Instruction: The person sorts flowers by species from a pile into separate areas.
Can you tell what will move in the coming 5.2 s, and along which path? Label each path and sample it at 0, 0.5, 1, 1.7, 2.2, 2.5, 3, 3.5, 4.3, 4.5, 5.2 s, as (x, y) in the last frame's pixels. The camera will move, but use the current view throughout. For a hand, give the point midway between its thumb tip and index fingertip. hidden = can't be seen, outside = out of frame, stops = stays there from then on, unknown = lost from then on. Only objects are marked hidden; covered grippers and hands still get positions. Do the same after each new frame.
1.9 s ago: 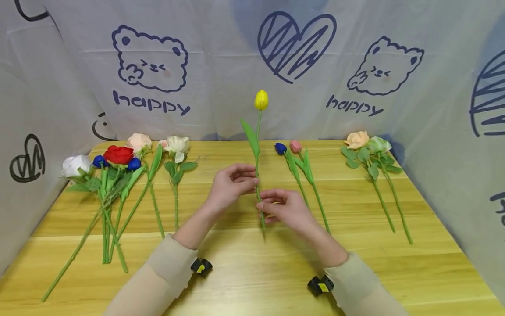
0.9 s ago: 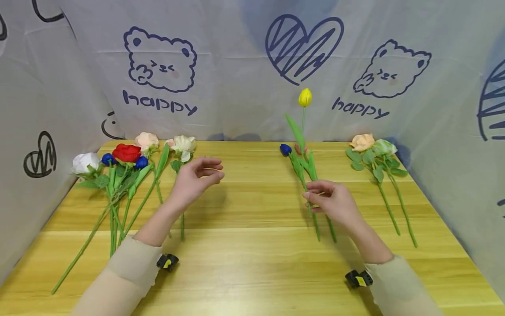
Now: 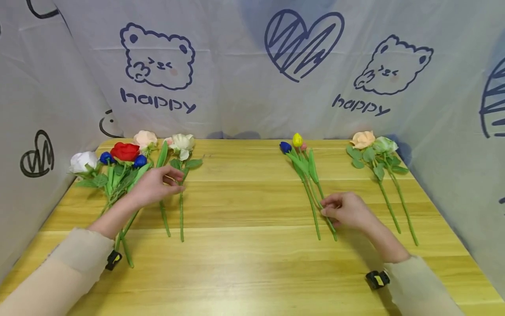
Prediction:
cream rose with leaves: (182, 180) (186, 177) (185, 177) (186, 176) (188, 175) (189, 173) (204, 162) (234, 143) (262, 153) (263, 154) (295, 151)
left hand: (187, 181) (188, 187) (190, 188) (185, 187) (186, 185) (188, 184) (199, 178) (228, 167) (259, 178) (259, 178) (235, 167)

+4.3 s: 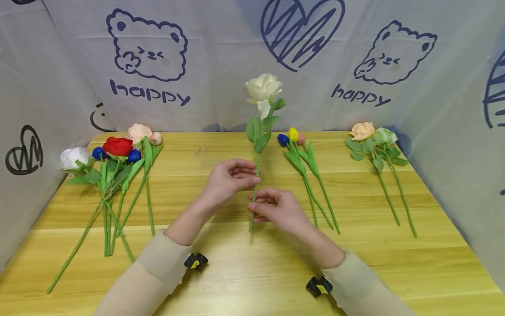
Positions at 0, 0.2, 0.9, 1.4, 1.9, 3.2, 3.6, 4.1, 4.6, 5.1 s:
cream rose with leaves: (258, 149) (259, 149) (293, 145) (353, 153) (389, 159) (383, 170) stops
pale pink tulip: (145, 177) (145, 177) (145, 177) (145, 177) (145, 177) (138, 187) (140, 187) (153, 180) (189, 167) (243, 151)
left hand: (256, 173) (257, 173) (232, 163) (181, 163) (147, 182) (147, 185) (148, 184) (155, 176) (187, 166) (235, 162)
right hand: (248, 200) (250, 200) (287, 194) (342, 188) (386, 192) (384, 201) (386, 194) (373, 180) (330, 176) (278, 183)

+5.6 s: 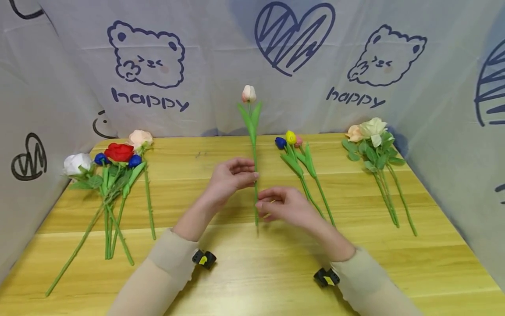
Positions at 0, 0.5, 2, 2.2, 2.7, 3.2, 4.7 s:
pale pink tulip: (255, 154) (258, 156) (315, 179) (314, 179) stops
pale pink leafless rose: (147, 181) (147, 181) (147, 181) (147, 181) (147, 181) (133, 173) (140, 170)
left hand: (255, 169) (258, 171) (148, 166) (145, 175) (154, 181) stops
right hand: (256, 198) (258, 200) (318, 204) (318, 205) (315, 207) (313, 204) (317, 198)

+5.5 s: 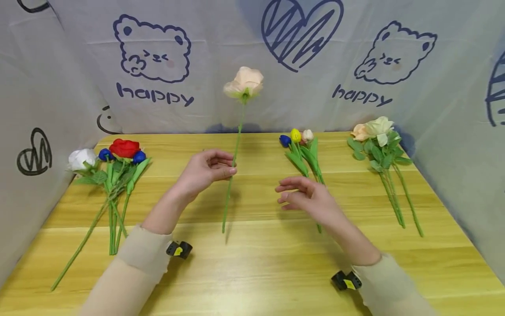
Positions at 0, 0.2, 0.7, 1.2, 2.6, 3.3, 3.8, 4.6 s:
pale pink leafless rose: (237, 151) (256, 149) (269, 157) (269, 156) (364, 152) (386, 169) (375, 176) (373, 178)
left hand: (233, 165) (253, 166) (266, 172) (268, 169) (192, 159) (145, 169) (119, 176) (116, 197)
right hand: (279, 187) (268, 195) (262, 204) (265, 202) (355, 187) (387, 197) (382, 203) (381, 203)

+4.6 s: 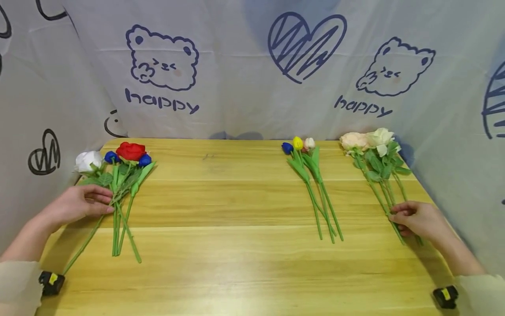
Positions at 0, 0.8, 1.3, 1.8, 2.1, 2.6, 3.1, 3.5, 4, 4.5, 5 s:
red rose: (110, 206) (112, 196) (148, 179) (193, 166) (216, 163) (251, 167) (268, 171) (270, 172) (291, 166) (338, 167) (376, 180)
left hand: (120, 199) (124, 186) (153, 170) (194, 159) (214, 157) (246, 161) (262, 166) (263, 166) (250, 161) (213, 157) (169, 163)
right hand: (381, 211) (380, 202) (360, 187) (321, 179) (295, 185) (265, 194) (259, 199) (259, 199) (280, 190) (326, 187) (366, 196)

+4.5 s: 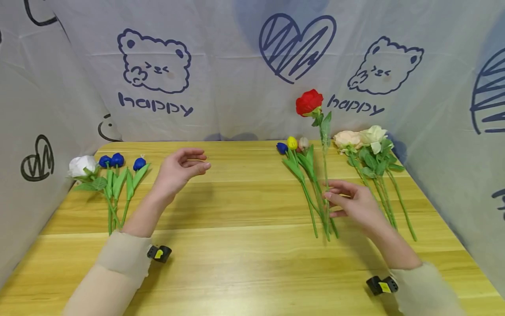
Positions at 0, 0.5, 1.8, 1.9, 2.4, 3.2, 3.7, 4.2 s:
red rose: (325, 164) (365, 176) (376, 185) stops
white rose: (110, 205) (110, 205) (109, 207) (108, 207) (110, 202) (121, 189) (169, 168) (229, 166)
left hand: (207, 158) (163, 165) (117, 197) (118, 199) (119, 194) (131, 182) (176, 161) (227, 160)
right hand: (320, 186) (360, 194) (377, 199) (377, 199) (377, 199) (375, 190) (343, 176) (285, 182)

